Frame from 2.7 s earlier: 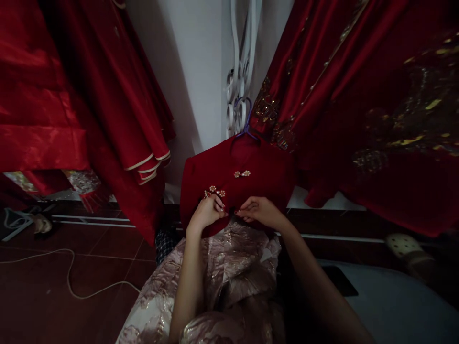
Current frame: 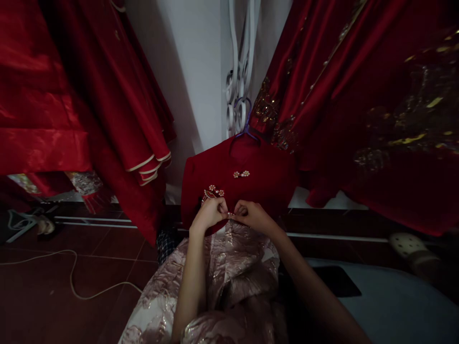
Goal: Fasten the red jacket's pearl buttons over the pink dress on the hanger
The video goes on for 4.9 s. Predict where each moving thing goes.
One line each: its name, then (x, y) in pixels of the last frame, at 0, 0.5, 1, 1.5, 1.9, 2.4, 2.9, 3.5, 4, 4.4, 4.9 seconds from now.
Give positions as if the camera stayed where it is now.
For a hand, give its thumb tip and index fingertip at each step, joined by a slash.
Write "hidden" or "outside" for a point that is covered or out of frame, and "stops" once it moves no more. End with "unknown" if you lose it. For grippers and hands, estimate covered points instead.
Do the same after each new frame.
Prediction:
red jacket with pearl buttons: (240, 180) (240, 179) (240, 179) (242, 183) (243, 183) (242, 183) (244, 182) (246, 186) (247, 182) (247, 185) (244, 162)
left hand: (228, 217)/(227, 214) (227, 217)/(226, 215) (225, 206)/(222, 205) (214, 192)/(216, 194) (214, 190)/(216, 188) (216, 193)/(216, 192) (238, 180)/(236, 177) (243, 180)/(244, 178) (243, 178)/(243, 180) (218, 169)/(217, 149) (192, 161)/(193, 153)
right hand: (234, 218)/(235, 214) (233, 218)/(235, 216) (239, 221)/(240, 217) (225, 230)/(225, 226) (223, 230)/(222, 226) (225, 230)/(224, 227) (235, 236)/(233, 230) (246, 238)/(243, 233) (226, 226)/(227, 225) (233, 161)/(249, 154) (284, 155)/(287, 166)

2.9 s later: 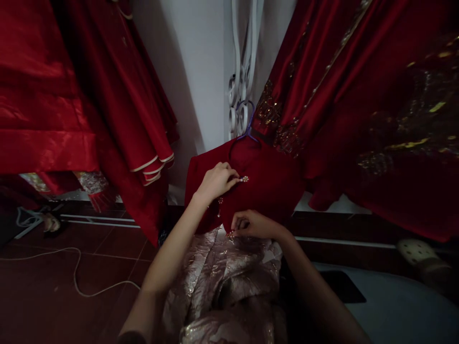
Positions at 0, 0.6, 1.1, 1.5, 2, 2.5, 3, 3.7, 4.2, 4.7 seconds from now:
red jacket with pearl buttons: (245, 184) (248, 188) (248, 184) (248, 187) (246, 164) (197, 207) (207, 205) stops
pink brocade dress: (224, 285) (224, 285) (224, 285) (224, 285) (224, 285) (226, 262) (227, 264) (225, 268) (229, 270) (229, 271)
left hand: (240, 182)/(238, 179) (245, 182)/(247, 180) (245, 180)/(245, 182) (221, 171)/(220, 151) (195, 162)/(197, 154) (201, 194)/(199, 193) (212, 160)/(213, 161) (237, 182)/(237, 184) (249, 205)/(247, 203) (249, 205)/(248, 204)
right hand: (236, 238)/(234, 232) (248, 240)/(244, 235) (228, 228)/(229, 226) (235, 163)/(252, 157) (286, 158)/(290, 168) (299, 163)/(295, 167) (293, 161)/(290, 160) (291, 185)/(289, 186) (322, 183)/(321, 184) unknown

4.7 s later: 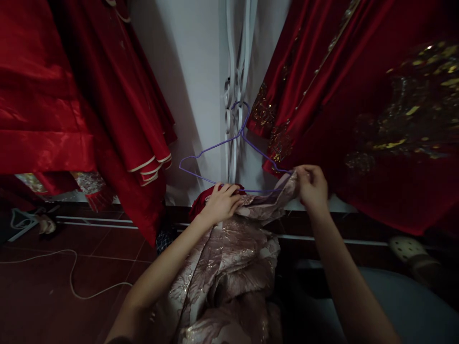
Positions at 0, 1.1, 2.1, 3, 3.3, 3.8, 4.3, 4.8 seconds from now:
red jacket with pearl buttons: (202, 201) (202, 201) (202, 201) (183, 194) (208, 183) (203, 181) (200, 185) (217, 175)
pink brocade dress: (224, 268) (222, 265) (222, 263) (222, 263) (222, 265) (216, 286) stops
left hand: (243, 203)/(242, 203) (188, 174)/(188, 174) (204, 160)/(204, 160) (190, 155)/(186, 160) (223, 142)/(220, 144) (220, 150)/(217, 153) (218, 151)/(213, 156) (217, 156)/(216, 157)

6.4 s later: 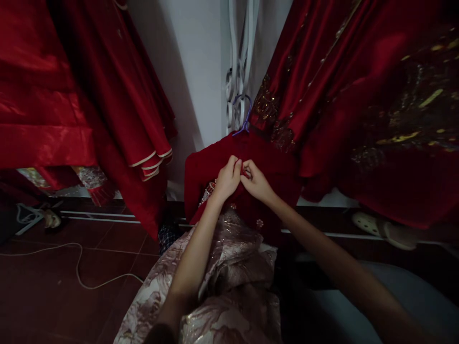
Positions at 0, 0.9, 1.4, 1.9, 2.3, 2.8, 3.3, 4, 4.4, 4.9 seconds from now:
left hand: (239, 163)/(238, 167) (231, 184)/(233, 179) (238, 185)/(239, 181) (242, 182)/(245, 182) (243, 197)/(248, 177) (233, 192)/(235, 179) (222, 180)/(241, 183) (226, 196)/(228, 195) (224, 198)/(226, 195) (212, 191)/(213, 189)
right hand: (242, 177)/(243, 172) (242, 182)/(238, 174) (243, 183)/(237, 172) (244, 182)/(238, 170) (242, 191)/(251, 166) (248, 201)/(246, 177) (245, 193)/(240, 178) (231, 201)/(234, 192) (226, 203)/(231, 192) (229, 200)/(233, 192)

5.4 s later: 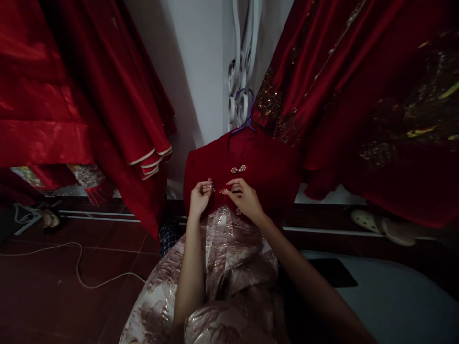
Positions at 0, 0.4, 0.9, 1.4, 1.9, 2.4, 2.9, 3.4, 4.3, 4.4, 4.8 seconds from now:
left hand: (212, 191)/(211, 185) (213, 189)/(213, 184) (216, 188)/(214, 183) (206, 189)/(208, 184) (212, 210)/(210, 198) (211, 213)/(207, 205) (221, 202)/(220, 198) (226, 214)/(226, 208) (230, 214)/(230, 211) (230, 214)/(229, 210) (230, 218)/(225, 209)
right hand: (226, 192)/(228, 186) (220, 184)/(220, 179) (219, 185)/(220, 178) (226, 185)/(226, 182) (234, 211)/(234, 206) (232, 215)/(236, 211) (237, 200)/(238, 195) (235, 207)/(234, 204) (233, 208)/(231, 205) (232, 208)/(231, 205) (242, 217)/(240, 209)

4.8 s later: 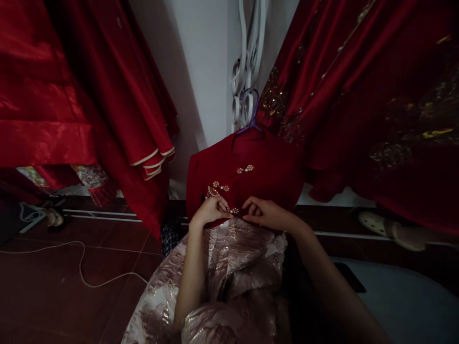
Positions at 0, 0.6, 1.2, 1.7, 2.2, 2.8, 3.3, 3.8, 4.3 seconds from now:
red jacket with pearl buttons: (245, 177) (246, 176) (246, 177) (248, 178) (250, 178) (257, 178) (261, 180) (259, 179) (262, 163)
left hand: (233, 220)/(227, 210) (233, 213)/(230, 210) (221, 188)/(223, 189) (222, 189)/(222, 187) (223, 187)/(225, 190) (250, 173)/(246, 169) (247, 170)/(249, 169) (215, 165)/(210, 146) (193, 157)/(196, 155)
right hand: (245, 219)/(244, 211) (237, 212)/(238, 208) (247, 220)/(247, 216) (243, 222)/(244, 217) (244, 224)/(245, 218) (260, 225)/(257, 217) (258, 200)/(255, 197) (252, 152)/(270, 150) (289, 145)/(294, 163)

